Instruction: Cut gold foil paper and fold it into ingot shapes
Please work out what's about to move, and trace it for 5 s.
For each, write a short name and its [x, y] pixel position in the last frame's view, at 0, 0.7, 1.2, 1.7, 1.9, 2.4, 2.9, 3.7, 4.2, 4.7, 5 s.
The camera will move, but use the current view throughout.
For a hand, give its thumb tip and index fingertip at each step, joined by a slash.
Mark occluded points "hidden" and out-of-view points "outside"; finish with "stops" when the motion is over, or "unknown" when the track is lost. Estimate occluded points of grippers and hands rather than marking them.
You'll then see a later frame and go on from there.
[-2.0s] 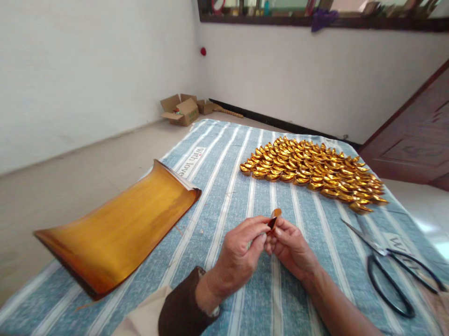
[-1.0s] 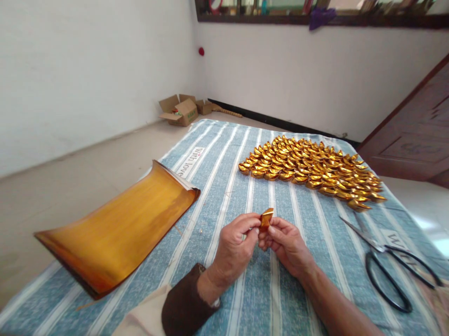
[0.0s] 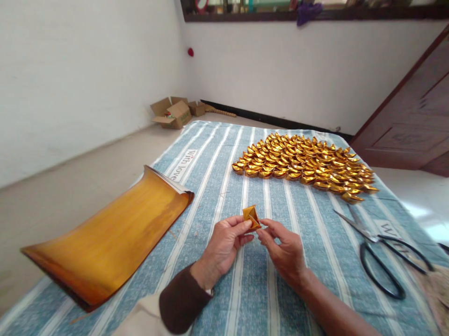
small folded gold foil ingot: [251, 217] [252, 218] [260, 220] [263, 224] [263, 223] [256, 221] stops
left hand: [255, 223]/[254, 219] [256, 225]/[257, 220] [255, 229]/[264, 224] [255, 230]/[263, 228] [254, 229]/[262, 227] [252, 222]/[258, 221] [260, 227]/[261, 229] [257, 225]/[258, 224] [261, 226]/[261, 229] [261, 227]/[263, 232] [262, 226]/[265, 233]
right hand: [258, 232]/[257, 222] [259, 233]/[253, 224] [266, 228]/[268, 211] [264, 228]/[264, 224] [263, 229]/[266, 224] [260, 236]/[257, 237] [262, 232]/[260, 235] [261, 229]/[260, 233] [261, 224]/[265, 230] stops

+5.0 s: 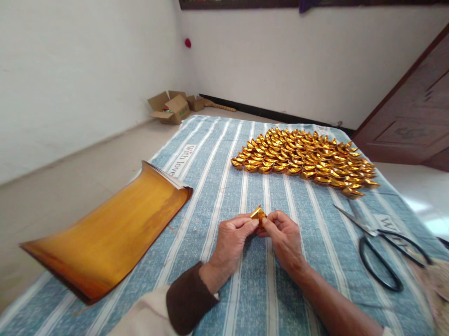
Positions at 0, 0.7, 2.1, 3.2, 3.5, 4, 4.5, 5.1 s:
left hand: [260, 222]/[263, 228] [259, 222]/[263, 229] [259, 224]/[260, 228] [255, 221]/[256, 223] [256, 222]/[258, 223] [255, 221]/[256, 222] [256, 221]/[260, 220] [258, 222]/[263, 218]
right hand: [262, 217]/[265, 226] [260, 220]/[261, 227] [261, 221]/[261, 226] [260, 229]/[258, 215] [261, 231]/[257, 217] [261, 231]/[259, 215] [261, 230]/[259, 217] [262, 229]/[259, 221]

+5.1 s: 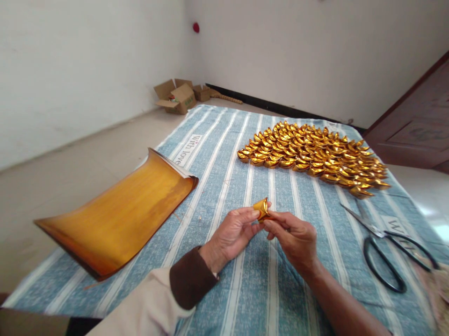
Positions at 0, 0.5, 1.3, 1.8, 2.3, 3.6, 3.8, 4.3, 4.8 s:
right hand: [266, 221]/[264, 214] [270, 221]/[263, 218] [269, 220]/[266, 223] [269, 217]/[267, 222] [275, 210]/[268, 214] [272, 218]/[265, 209] [269, 222]/[263, 212] [269, 223]/[262, 218] [267, 223]/[260, 217]

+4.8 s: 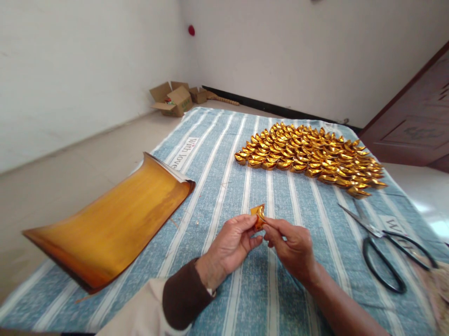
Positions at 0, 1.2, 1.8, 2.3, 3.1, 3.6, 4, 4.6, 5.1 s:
small folded gold foil ingot: [258, 217] [258, 215] [265, 209] [263, 218] [265, 220] [265, 220] [264, 220] [264, 218] [259, 208]
left hand: [258, 217]/[260, 218] [259, 217]/[260, 218] [258, 217]/[256, 212] [265, 219]/[267, 217] [263, 218]/[267, 222] [262, 218]/[267, 222] [262, 218]/[268, 222] [260, 217]/[267, 221] [255, 207]/[261, 209]
right hand: [266, 227]/[258, 221] [265, 225]/[255, 220] [275, 219]/[264, 215] [269, 224]/[261, 227] [268, 216]/[266, 221] [270, 217]/[267, 223] [270, 218]/[267, 222] [270, 216]/[266, 219] [264, 208]/[257, 206]

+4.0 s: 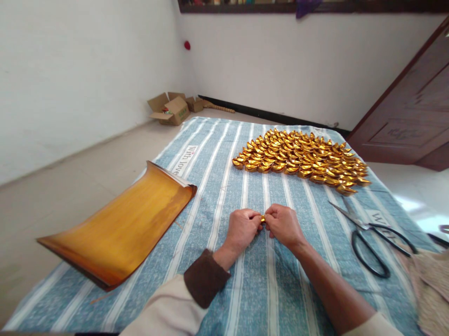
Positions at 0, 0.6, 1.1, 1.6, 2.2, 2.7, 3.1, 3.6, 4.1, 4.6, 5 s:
small folded gold foil ingot: [262, 219] [262, 217] [257, 208] [256, 207] [256, 207] [256, 207] [258, 206] [257, 206] [257, 202] stops
left hand: [260, 217]/[266, 221] [259, 216]/[265, 219] [254, 207]/[259, 209] [255, 207]/[260, 210] [256, 202]/[258, 200] [254, 200]/[258, 202] [255, 202]/[257, 202] [255, 209]/[258, 204] [254, 197]/[257, 200] [253, 199]/[255, 196] [255, 203]/[254, 195]
right hand: [268, 217]/[265, 221] [267, 215]/[264, 218] [262, 208]/[255, 207] [260, 208]/[255, 210] [259, 205]/[256, 208] [258, 200]/[257, 209] [259, 198]/[260, 207] [261, 208]/[260, 208] [265, 196]/[264, 206] [266, 193]/[261, 202] [265, 193]/[261, 202]

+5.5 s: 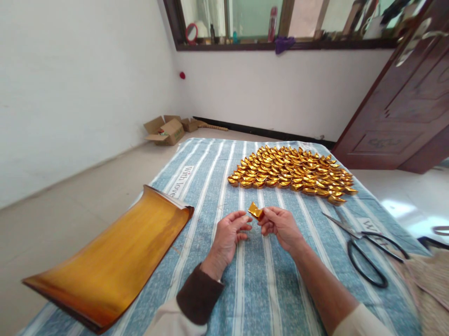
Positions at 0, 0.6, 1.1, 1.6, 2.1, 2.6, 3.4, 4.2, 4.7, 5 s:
left hand: [249, 217]/[247, 214] [248, 220]/[249, 221] [247, 218]/[246, 217] [252, 218]/[249, 213] [249, 219]/[250, 217] [255, 222]/[258, 216] [249, 219]/[253, 215] [245, 216]/[248, 212] [247, 217]/[249, 215] [248, 218]/[251, 216]
right hand: [263, 208]/[260, 216] [265, 213]/[262, 217] [268, 223]/[260, 214] [264, 217]/[262, 222] [266, 211]/[264, 218] [263, 211]/[261, 216] [261, 212]/[258, 218] [258, 223]/[252, 220] [257, 222]/[254, 226] [259, 220]/[257, 224]

